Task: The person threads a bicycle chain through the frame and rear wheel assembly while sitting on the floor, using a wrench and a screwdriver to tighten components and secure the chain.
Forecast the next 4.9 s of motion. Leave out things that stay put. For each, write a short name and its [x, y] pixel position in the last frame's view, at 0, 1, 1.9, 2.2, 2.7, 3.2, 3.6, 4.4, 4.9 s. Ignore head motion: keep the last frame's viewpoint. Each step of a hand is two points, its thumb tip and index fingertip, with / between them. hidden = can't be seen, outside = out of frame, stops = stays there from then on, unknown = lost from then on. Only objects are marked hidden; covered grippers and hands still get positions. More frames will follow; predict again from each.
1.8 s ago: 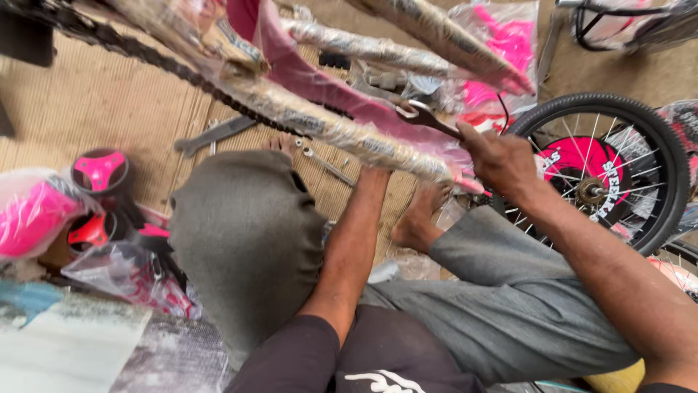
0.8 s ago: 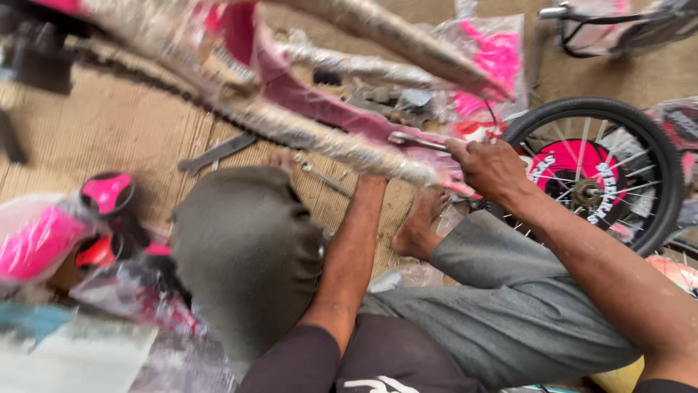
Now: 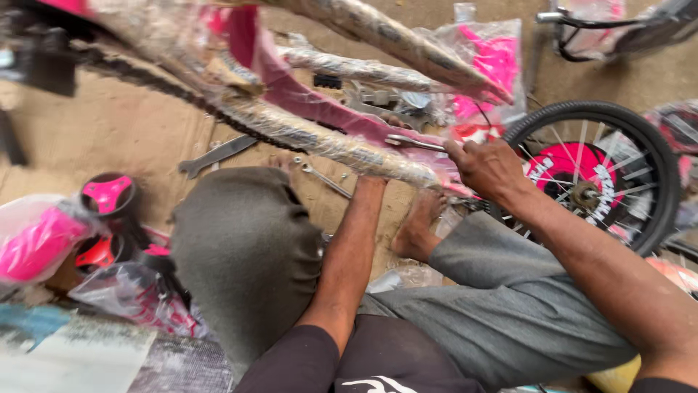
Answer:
pink plastic-wrapped mudguard: [340, 116] [338, 103] [312, 103] [316, 104] [323, 107] [331, 108] [328, 111] stops
left hand: [388, 120]/[395, 112] [392, 147]/[382, 140] [381, 137]/[381, 142] [377, 136]/[377, 143] [350, 115]/[371, 109] [336, 117]/[382, 106] [338, 129]/[387, 113] [351, 117]/[377, 110] [366, 121]/[382, 116]

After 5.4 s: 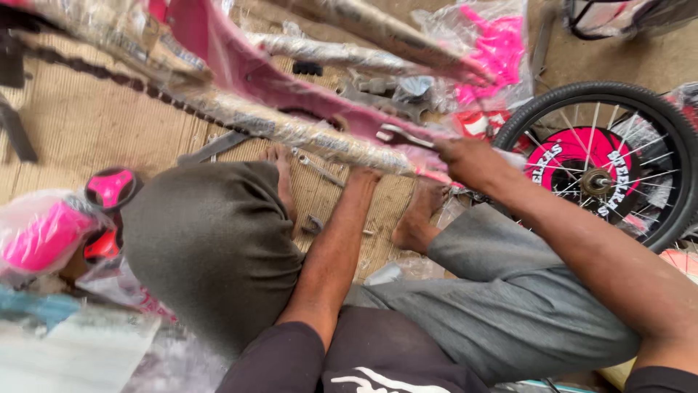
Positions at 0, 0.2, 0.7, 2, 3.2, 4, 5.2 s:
large open-ended steel wrench: [423, 142] [427, 130] [430, 137] [442, 131] [419, 136] [420, 138] [427, 140]
left hand: [373, 123]/[382, 118] [374, 124]/[381, 119] [381, 123]/[382, 117] [375, 133]/[368, 129] [374, 126]/[377, 124] [371, 124]/[374, 122] [354, 121]/[360, 117]
right hand: [447, 162]/[438, 148] [451, 144]/[447, 137] [456, 154]/[445, 144] [459, 144]/[457, 135] [452, 153]/[433, 129] stops

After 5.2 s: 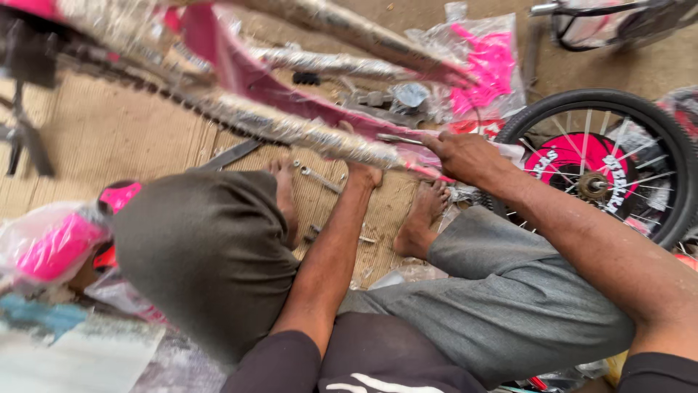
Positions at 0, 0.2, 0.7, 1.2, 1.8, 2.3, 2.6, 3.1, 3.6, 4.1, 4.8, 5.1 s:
large open-ended steel wrench: [417, 142] [415, 143] [459, 149] [474, 127] [468, 130] [466, 134] [465, 135] [468, 132] [455, 137] [442, 138] [428, 134] [413, 132]
left hand: [347, 128]/[354, 124] [345, 130]/[351, 125] [408, 141]/[410, 140] [420, 151]/[431, 154] [365, 139]/[369, 138] [351, 128]/[332, 126] [384, 134]/[381, 136] [365, 128]/[358, 129] [374, 132]/[360, 128] [380, 144]/[379, 142] [382, 143]/[384, 141] [375, 142]/[374, 145]
right hand: [442, 155]/[422, 136] [442, 155]/[421, 142] [478, 160]/[459, 142] [490, 147]/[480, 123] [487, 147]/[474, 130] [481, 147]/[465, 131] [482, 148]/[463, 132] [483, 146]/[467, 127] [472, 153]/[455, 133] [462, 151]/[444, 135] [448, 145]/[437, 133] [445, 146]/[426, 130]

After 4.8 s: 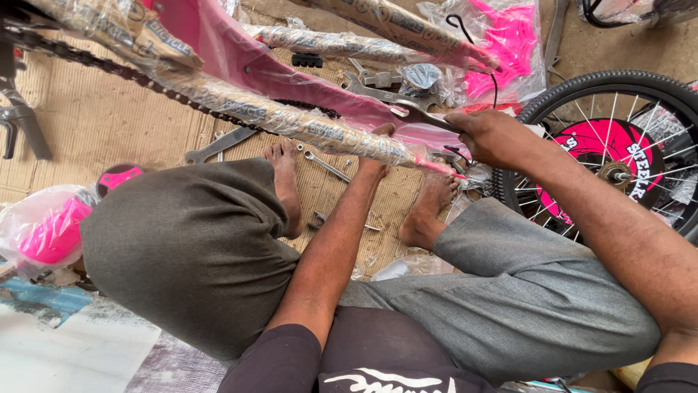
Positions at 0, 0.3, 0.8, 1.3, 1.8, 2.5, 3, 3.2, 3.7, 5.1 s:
large open-ended steel wrench: [441, 123] [424, 120] [422, 128] [420, 132] [423, 129] [422, 129] [417, 122] [416, 126] [425, 128] [419, 130]
pink plastic-wrapped mudguard: [327, 97] [332, 98] [332, 99] [340, 98] [337, 94] [339, 100] [337, 91] [337, 98] [345, 96] [335, 100]
left hand: [392, 130]/[394, 129] [384, 130]/[383, 132] [369, 126]/[372, 129] [364, 123]/[373, 120] [355, 120]/[372, 104] [359, 117]/[370, 107] [358, 121]/[371, 111] [359, 121]/[370, 110] [357, 124]/[371, 112] [347, 118]/[351, 108]
right hand: [461, 136]/[449, 123] [457, 137]/[438, 119] [451, 139]/[431, 122] [446, 143]/[430, 124] [454, 145]/[433, 124] [453, 141]/[432, 125] [449, 138]/[429, 120] [446, 138]/[427, 122] [450, 144]/[434, 123] [445, 140]/[425, 125]

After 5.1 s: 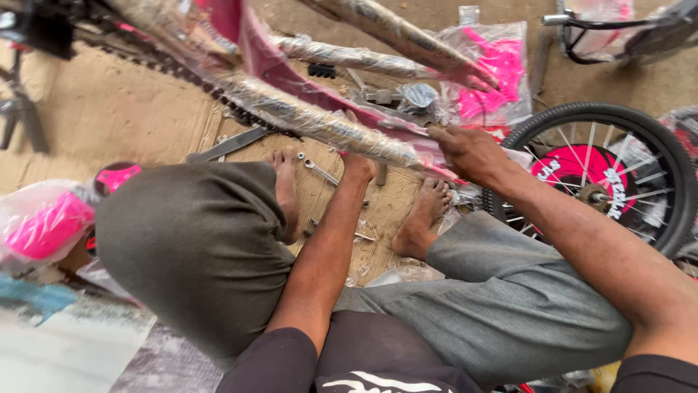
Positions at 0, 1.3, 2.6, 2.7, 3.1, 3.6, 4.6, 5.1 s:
large open-ended steel wrench: [425, 134] [423, 110] [532, 216] [470, 235] [383, 206] [365, 193] stops
pink plastic-wrapped mudguard: [340, 105] [344, 103] [359, 104] [361, 101] [382, 114] [376, 109] [355, 108] [357, 108]
left hand: [351, 122]/[355, 113] [378, 137]/[359, 124] [389, 132]/[383, 123] [381, 132]/[376, 123] [360, 121]/[359, 116] [388, 141]/[389, 140] [381, 151]/[378, 139] [383, 149]/[385, 142]
right hand: [448, 146]/[430, 131] [442, 122]/[435, 113] [551, 249]/[542, 225] [487, 257]/[481, 230] [391, 217]/[380, 202] [408, 185]/[410, 181] [406, 123]/[410, 131] [408, 121]/[404, 124]

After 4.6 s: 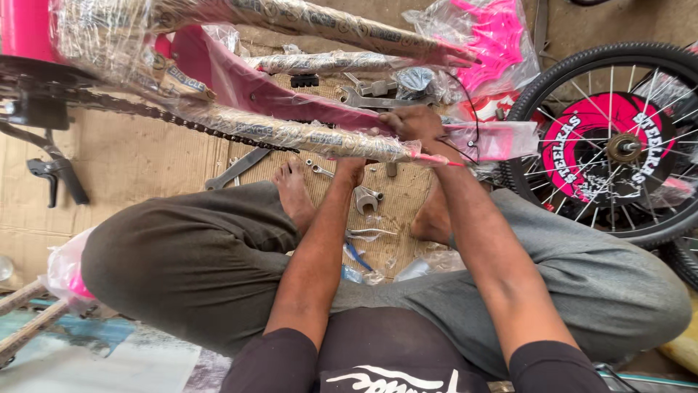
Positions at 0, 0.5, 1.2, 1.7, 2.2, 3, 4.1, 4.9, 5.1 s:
long green-handled screwdriver: hidden hidden hidden hidden hidden [482, 226] [628, 175] [431, 100] [411, 100]
pink plastic-wrapped mudguard: [333, 112] [332, 113] [339, 128] [339, 128] [339, 128] [339, 128] [339, 128] [336, 113] [343, 112]
left hand: [373, 148]/[368, 137] [373, 146]/[374, 138] [17, 308]/[37, 273] [144, 215]/[148, 211] [1, 228]/[32, 219] [198, 163]/[179, 151] [238, 149]/[219, 146] [246, 106]/[231, 110] [248, 112]/[231, 111]
right hand: [383, 118]/[391, 125] [382, 117]/[381, 120] [344, 176]/[349, 174] [389, 213]/[376, 198] [586, 209]/[597, 193] [470, 236]/[485, 232] [612, 250]/[615, 241] [511, 130]/[500, 88] [492, 129]/[482, 87]

